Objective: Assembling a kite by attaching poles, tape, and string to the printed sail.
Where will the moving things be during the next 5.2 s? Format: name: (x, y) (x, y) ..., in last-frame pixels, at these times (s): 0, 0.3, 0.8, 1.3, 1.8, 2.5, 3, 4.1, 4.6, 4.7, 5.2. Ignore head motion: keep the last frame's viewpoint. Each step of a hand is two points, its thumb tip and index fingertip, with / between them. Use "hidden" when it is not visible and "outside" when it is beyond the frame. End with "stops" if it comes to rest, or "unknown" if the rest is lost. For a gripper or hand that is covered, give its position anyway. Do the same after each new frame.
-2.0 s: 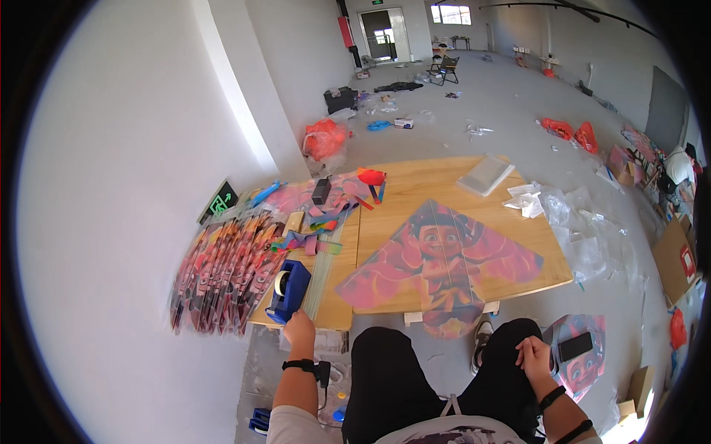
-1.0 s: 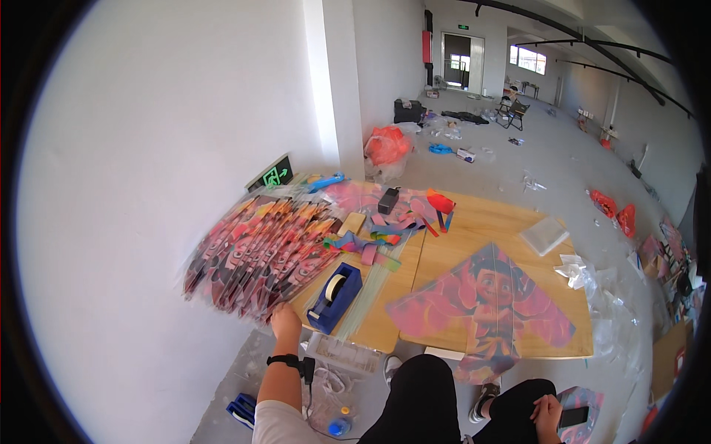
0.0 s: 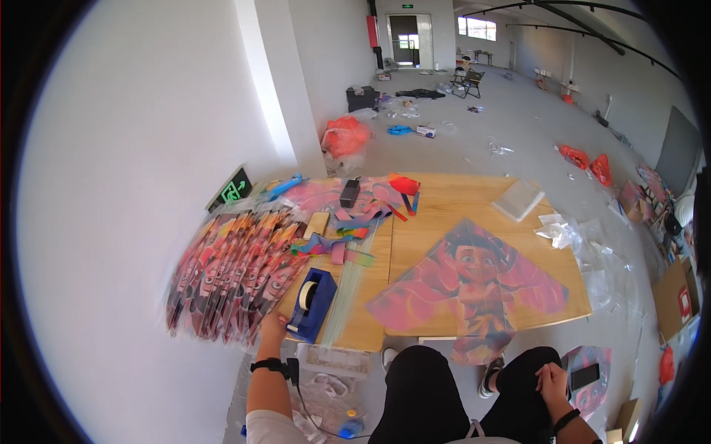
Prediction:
thin white kite pole: hidden hidden hidden hidden (530, 362) (559, 369) (559, 363) (558, 358) (580, 334) (600, 329) (636, 350)
small clear pole connector: hidden hidden hidden hidden hidden hidden hidden hidden (391, 382) (434, 396) (513, 415)
left hand: (286, 322)/(285, 321) (275, 323)/(279, 321) (272, 324)/(270, 324) (310, 400)/(309, 401) (452, 416)/(448, 414) (347, 362)/(347, 358) (347, 358)/(339, 351) (341, 357)/(337, 357) (381, 381)/(380, 376) (421, 392)/(421, 387) (504, 417)/(504, 411)
right hand: (545, 365)/(539, 377) (543, 366)/(537, 377) (543, 368)/(536, 379) (530, 375)/(527, 378) (481, 408)/(476, 402) (533, 389)/(534, 391) (531, 391)/(531, 393) (524, 393)/(526, 394) (540, 381)/(543, 378) (555, 377)/(559, 373) (565, 405)/(580, 394)

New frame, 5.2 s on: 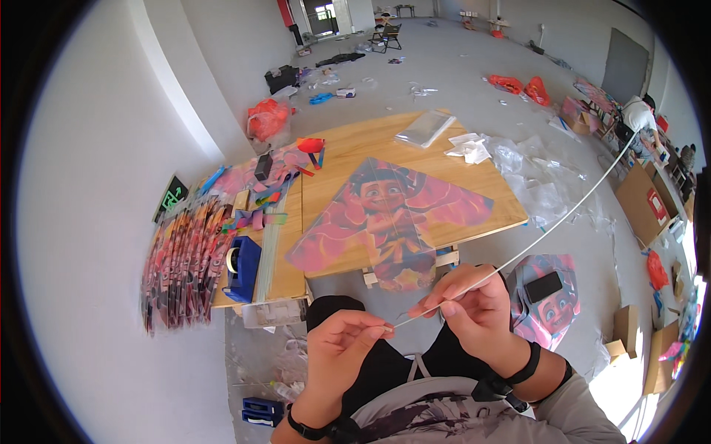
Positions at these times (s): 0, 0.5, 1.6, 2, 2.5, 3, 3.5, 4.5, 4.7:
thin white kite pole: (541, 238) (538, 236) (511, 261) (450, 295) (454, 287) (436, 216) (435, 196) stops
small clear pole connector: (391, 326) (393, 331) (398, 338) (408, 341) (402, 272) (403, 201) (402, 187) (408, 185) (409, 184)
left hand: (378, 328)/(378, 322) (384, 332)/(385, 325) (395, 340)/(393, 335) (404, 338)/(400, 334) (401, 276)/(408, 282) (402, 202)/(401, 209) (404, 187)/(400, 192) (407, 185)/(403, 188) (408, 185)/(404, 188)
right hand: (442, 310)/(451, 295) (433, 315)/(440, 301) (423, 330)/(427, 321) (424, 327)/(425, 328) (413, 279)/(411, 276) (421, 239)/(414, 235) (449, 216)/(454, 199) (449, 215)/(461, 201) (451, 213)/(465, 199)

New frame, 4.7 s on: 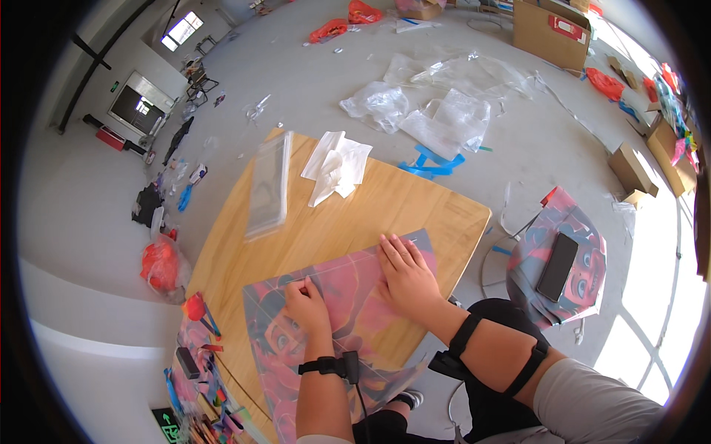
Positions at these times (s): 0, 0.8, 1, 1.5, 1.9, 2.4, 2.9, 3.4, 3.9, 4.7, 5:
left hand: (307, 280)/(306, 288) (308, 281)/(306, 286) (307, 281)/(305, 285) (310, 279)/(307, 284) (314, 279)/(312, 282) (310, 279)/(309, 280) (331, 290)/(316, 271) stops

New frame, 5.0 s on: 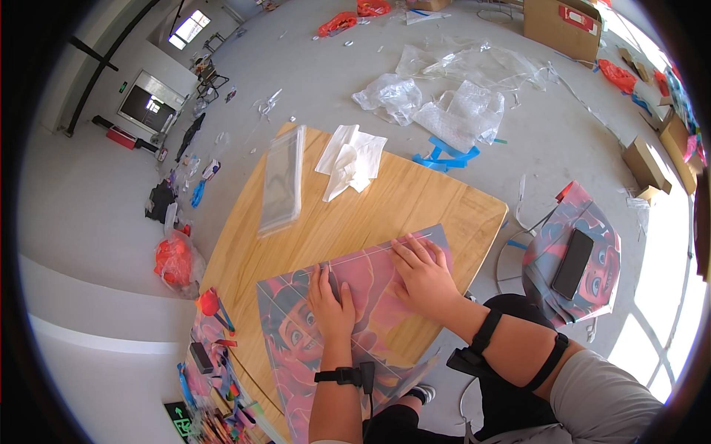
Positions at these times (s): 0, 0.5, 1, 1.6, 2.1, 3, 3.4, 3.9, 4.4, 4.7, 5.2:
thin white kite pole: (364, 255) (350, 252) stops
left hand: (344, 285)/(326, 269) (266, 331)/(260, 316) outside outside outside outside outside outside outside outside unknown
right hand: (399, 283)/(395, 254) (396, 300)/(379, 289) (428, 336)/(415, 336) (486, 350)/(480, 355) (465, 369)/(462, 373) outside outside outside unknown

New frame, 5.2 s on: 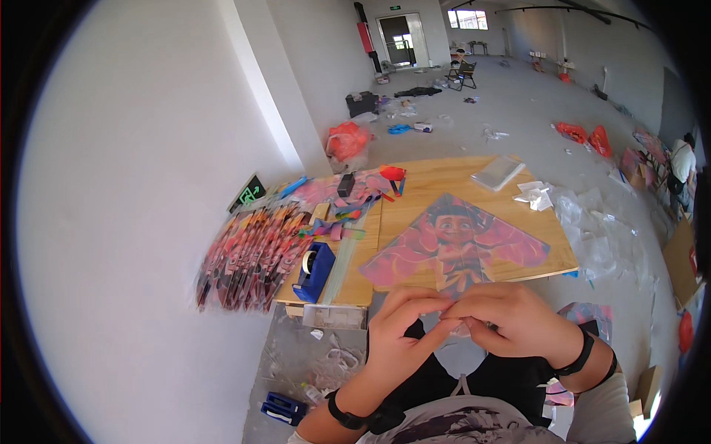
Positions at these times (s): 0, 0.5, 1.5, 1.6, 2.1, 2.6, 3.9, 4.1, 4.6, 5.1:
strip of clear tape: (458, 327) (457, 329) (435, 297) (444, 291) (500, 249) (514, 225) (508, 232) stops
left hand: (455, 324)/(448, 303) (447, 318)/(446, 317) (381, 244)/(368, 236) (390, 236)/(377, 226) (449, 198)/(446, 196) (464, 193)/(459, 193) (464, 210)/(459, 210) stops
right hand: (471, 323)/(456, 319) (462, 312)/(444, 316) (491, 351)/(490, 347) (498, 345)/(498, 343) (545, 305)/(545, 305) (555, 259)/(556, 260) (547, 254)/(552, 249) stops

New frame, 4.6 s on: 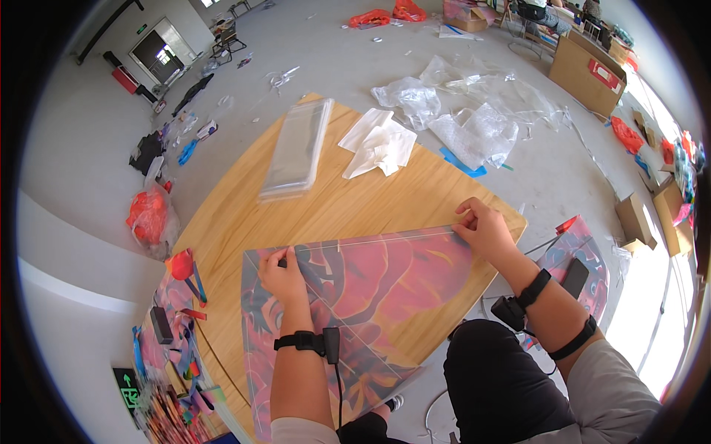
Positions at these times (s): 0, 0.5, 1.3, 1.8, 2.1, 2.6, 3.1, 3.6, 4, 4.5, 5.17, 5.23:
left hand: (291, 250)/(287, 253) (291, 250)/(287, 254) (293, 250)/(288, 255) (282, 250)/(275, 254) (308, 268)/(306, 249) (315, 268)/(309, 245) stops
right hand: (457, 230)/(462, 215) (458, 231)/(462, 217) (461, 232)/(468, 216) (460, 234)/(468, 217) (463, 231)/(470, 215) (372, 254)/(354, 249) (338, 256)/(328, 255) (374, 249)/(354, 245) (381, 249)/(363, 248) (455, 243)/(429, 241) (488, 237)/(475, 233) (490, 236)/(479, 231)

